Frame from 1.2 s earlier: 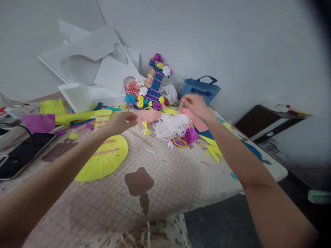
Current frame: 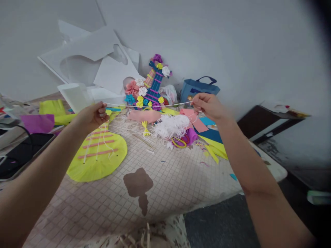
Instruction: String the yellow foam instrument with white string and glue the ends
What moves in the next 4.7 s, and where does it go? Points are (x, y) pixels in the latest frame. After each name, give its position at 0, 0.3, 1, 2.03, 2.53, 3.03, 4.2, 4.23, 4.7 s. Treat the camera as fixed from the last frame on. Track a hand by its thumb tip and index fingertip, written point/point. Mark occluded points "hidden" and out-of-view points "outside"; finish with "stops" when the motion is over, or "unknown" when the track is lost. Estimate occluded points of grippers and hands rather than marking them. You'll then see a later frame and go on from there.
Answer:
left hand: (107, 104)/(106, 108) (143, 121)/(143, 115) unknown
right hand: (193, 100)/(194, 105) (167, 112)/(169, 117) (161, 141)/(160, 143) (188, 127)/(186, 129) (190, 127)/(188, 130) (179, 133)/(181, 136) (180, 135)/(180, 137) (181, 135)/(180, 136) (193, 127)/(193, 128)

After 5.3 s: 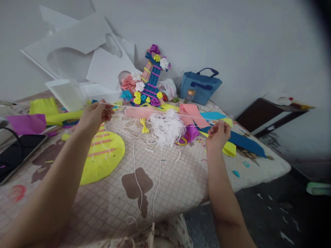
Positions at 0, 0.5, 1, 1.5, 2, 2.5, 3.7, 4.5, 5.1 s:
tangled bundle of white string: (167, 127) (166, 128) (166, 129) (166, 129) (166, 129) (164, 128) (162, 132) (154, 135) (157, 133)
left hand: (108, 101)/(112, 108) (31, 78)/(63, 83) unknown
right hand: (221, 121)/(220, 124) (236, 125)/(232, 126) (226, 124)/(220, 122) (175, 106)/(174, 107) unknown

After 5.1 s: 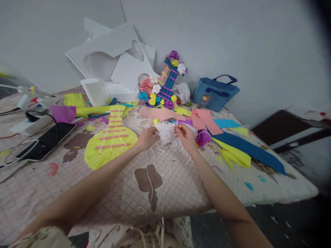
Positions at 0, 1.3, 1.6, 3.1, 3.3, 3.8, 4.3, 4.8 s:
tangled bundle of white string: (170, 134) (171, 137) (177, 132) (179, 136) (178, 137) (181, 134) (180, 135) (178, 138)
left hand: (159, 137)/(158, 135) (137, 133)/(137, 133) (139, 144)/(139, 142) (130, 125)/(128, 121) (163, 126)/(164, 122) unknown
right hand: (177, 129)/(174, 128) (197, 113)/(187, 113) (214, 110)/(204, 104) (177, 119)/(178, 124) (166, 120)/(169, 126) (191, 117)/(192, 121) (178, 120)/(179, 124) (165, 135)/(167, 133)

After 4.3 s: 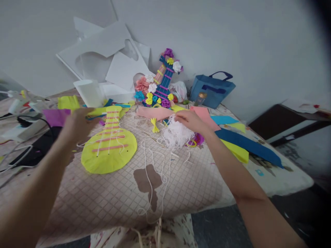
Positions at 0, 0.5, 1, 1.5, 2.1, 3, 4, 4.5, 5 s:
tangled bundle of white string: (178, 134) (176, 136) (167, 134) (171, 135) (164, 135) stops
left hand: (113, 121)/(109, 114) (152, 129)/(152, 136) (143, 136)/(144, 142) (142, 139)/(141, 141) (141, 139)/(141, 138) (129, 127)/(124, 130) (140, 135)/(137, 137) (127, 126)/(123, 128) (129, 127)/(128, 129)
right hand: (175, 118)/(176, 123) (162, 134)/(164, 133) (162, 134)/(162, 135) (157, 137)/(156, 137) (171, 128)/(168, 124) (195, 122)/(195, 119) (157, 134)/(159, 138) (209, 115)/(208, 121) (186, 135)/(181, 125)

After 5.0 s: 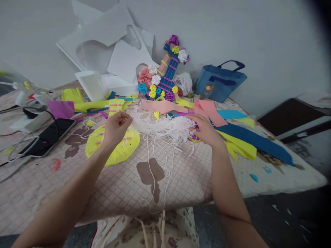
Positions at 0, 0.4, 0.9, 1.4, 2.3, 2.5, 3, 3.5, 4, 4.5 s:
tangled bundle of white string: (168, 127) (166, 127) (175, 127) (163, 132) (177, 128) (176, 129) (176, 130) (162, 132) (170, 131) (173, 128)
left hand: (132, 120)/(130, 121) (131, 120)/(134, 114) (142, 129)/(141, 127) (142, 131)/(140, 131) (144, 135)/(142, 136) (146, 136)/(143, 137) (141, 131)/(139, 133) (136, 130)/(136, 121) (138, 123)/(141, 115) (81, 76)/(73, 60)
right hand: (191, 129)/(185, 119) (145, 126)/(141, 124) (143, 125)/(144, 123) (166, 125)/(161, 121) (150, 138)/(151, 135) (152, 134)/(152, 136) (148, 135)/(148, 135) (173, 130)/(166, 125) (143, 128)/(139, 129) (178, 109)/(177, 113)

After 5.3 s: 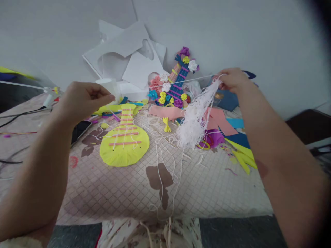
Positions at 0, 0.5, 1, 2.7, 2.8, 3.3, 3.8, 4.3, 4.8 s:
tangled bundle of white string: (195, 118) (198, 115) (196, 120) (193, 122) (193, 122) (194, 124) stops
left hand: (114, 99)/(111, 99) (91, 88)/(91, 89) (48, 78)/(40, 98) (107, 124)/(100, 124) (118, 121)/(113, 116) (179, 138)/(174, 134) (177, 138)/(172, 141) (157, 138)/(153, 141) (119, 111)/(118, 112)
right hand: (219, 75)/(215, 80) (221, 85)/(217, 83) (210, 100)/(207, 101) (193, 121)/(188, 121) (187, 125)/(182, 123) (177, 133)/(174, 133) (177, 134)/(172, 134) (185, 129)/(181, 128) (181, 132)/(179, 128)

